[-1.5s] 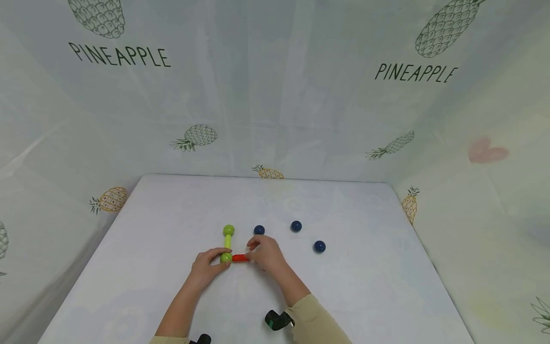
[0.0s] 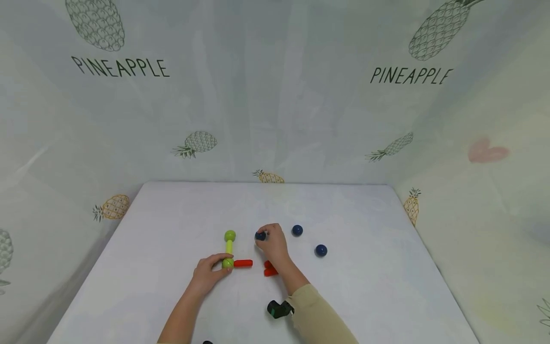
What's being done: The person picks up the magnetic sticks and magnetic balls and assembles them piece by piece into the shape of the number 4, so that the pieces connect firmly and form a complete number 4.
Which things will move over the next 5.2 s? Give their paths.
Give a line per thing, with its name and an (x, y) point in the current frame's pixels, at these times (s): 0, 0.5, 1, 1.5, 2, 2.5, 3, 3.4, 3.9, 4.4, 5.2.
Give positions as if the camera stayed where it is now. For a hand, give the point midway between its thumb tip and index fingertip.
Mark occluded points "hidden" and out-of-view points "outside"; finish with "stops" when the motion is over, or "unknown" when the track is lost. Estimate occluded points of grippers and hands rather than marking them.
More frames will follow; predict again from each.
dark blue magnetic ball: (260, 236) (261, 236) (261, 236) (259, 239) (258, 242) (259, 247) (256, 252) (255, 256) (257, 258) stops
right hand: (257, 240) (257, 241) (257, 242) (256, 245) (255, 243) (255, 248) (252, 256) (251, 259) (253, 262) stops

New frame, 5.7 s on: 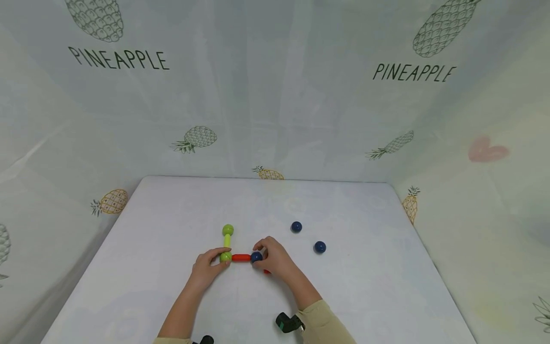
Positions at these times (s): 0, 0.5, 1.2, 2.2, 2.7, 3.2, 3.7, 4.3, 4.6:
red magnetic stick: (271, 260) (271, 260) (271, 260) (278, 259) (279, 258) (278, 256) (274, 250) (268, 247) (266, 245)
right hand: (253, 261) (260, 258) (271, 259) (279, 262) (279, 263) (277, 260) (273, 254) (266, 247) (263, 245)

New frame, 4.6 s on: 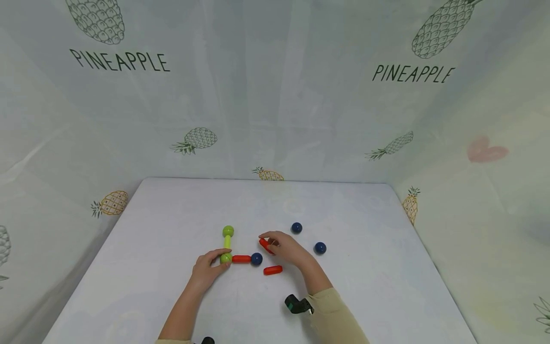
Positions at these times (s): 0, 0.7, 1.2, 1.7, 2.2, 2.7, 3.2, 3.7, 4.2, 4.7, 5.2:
right hand: (264, 246) (262, 240) (260, 240) (258, 240) (255, 242) (255, 241) (255, 241) (260, 240) (273, 232) (284, 228) (292, 227)

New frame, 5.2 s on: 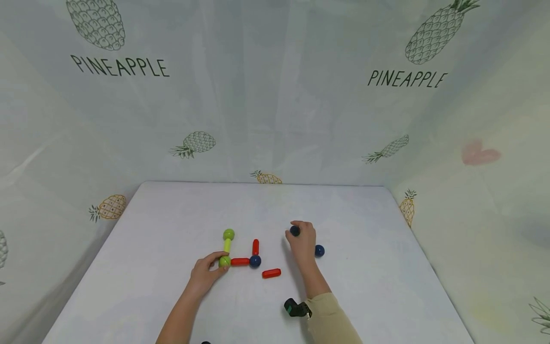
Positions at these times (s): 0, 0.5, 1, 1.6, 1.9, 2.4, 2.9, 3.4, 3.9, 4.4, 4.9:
dark blue magnetic ball: (295, 230) (295, 231) (295, 231) (295, 230) (295, 230) (293, 229) (286, 228) (276, 228) (269, 230) (265, 229) (259, 231)
right hand: (290, 230) (291, 231) (292, 232) (293, 232) (294, 232) (291, 231) (284, 230) (275, 229) (266, 230) (261, 232) (257, 232)

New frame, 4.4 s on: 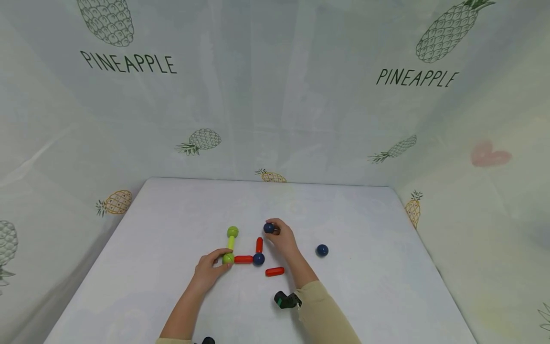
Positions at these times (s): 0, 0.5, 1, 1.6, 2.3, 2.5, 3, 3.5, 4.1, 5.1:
right hand: (266, 230) (261, 230) (258, 232) (257, 232) (259, 230) (259, 230) (259, 231) (259, 232) (261, 233) (270, 246)

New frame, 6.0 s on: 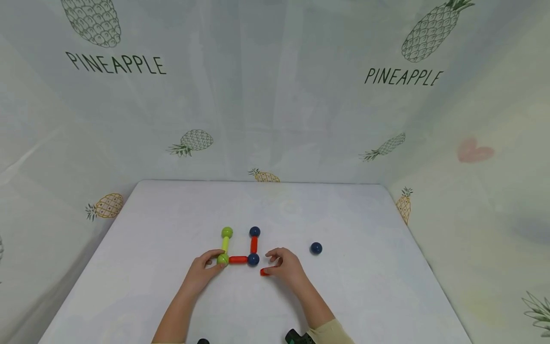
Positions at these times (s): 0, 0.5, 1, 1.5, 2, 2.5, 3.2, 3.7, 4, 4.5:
red magnetic stick: (269, 271) (269, 270) (269, 270) (265, 270) (257, 271) (252, 274) (252, 277) (250, 277) (251, 275) (253, 273)
right hand: (264, 268) (265, 275) (264, 277) (260, 278) (253, 278) (249, 279) (250, 278) (249, 277) (250, 275) (252, 273)

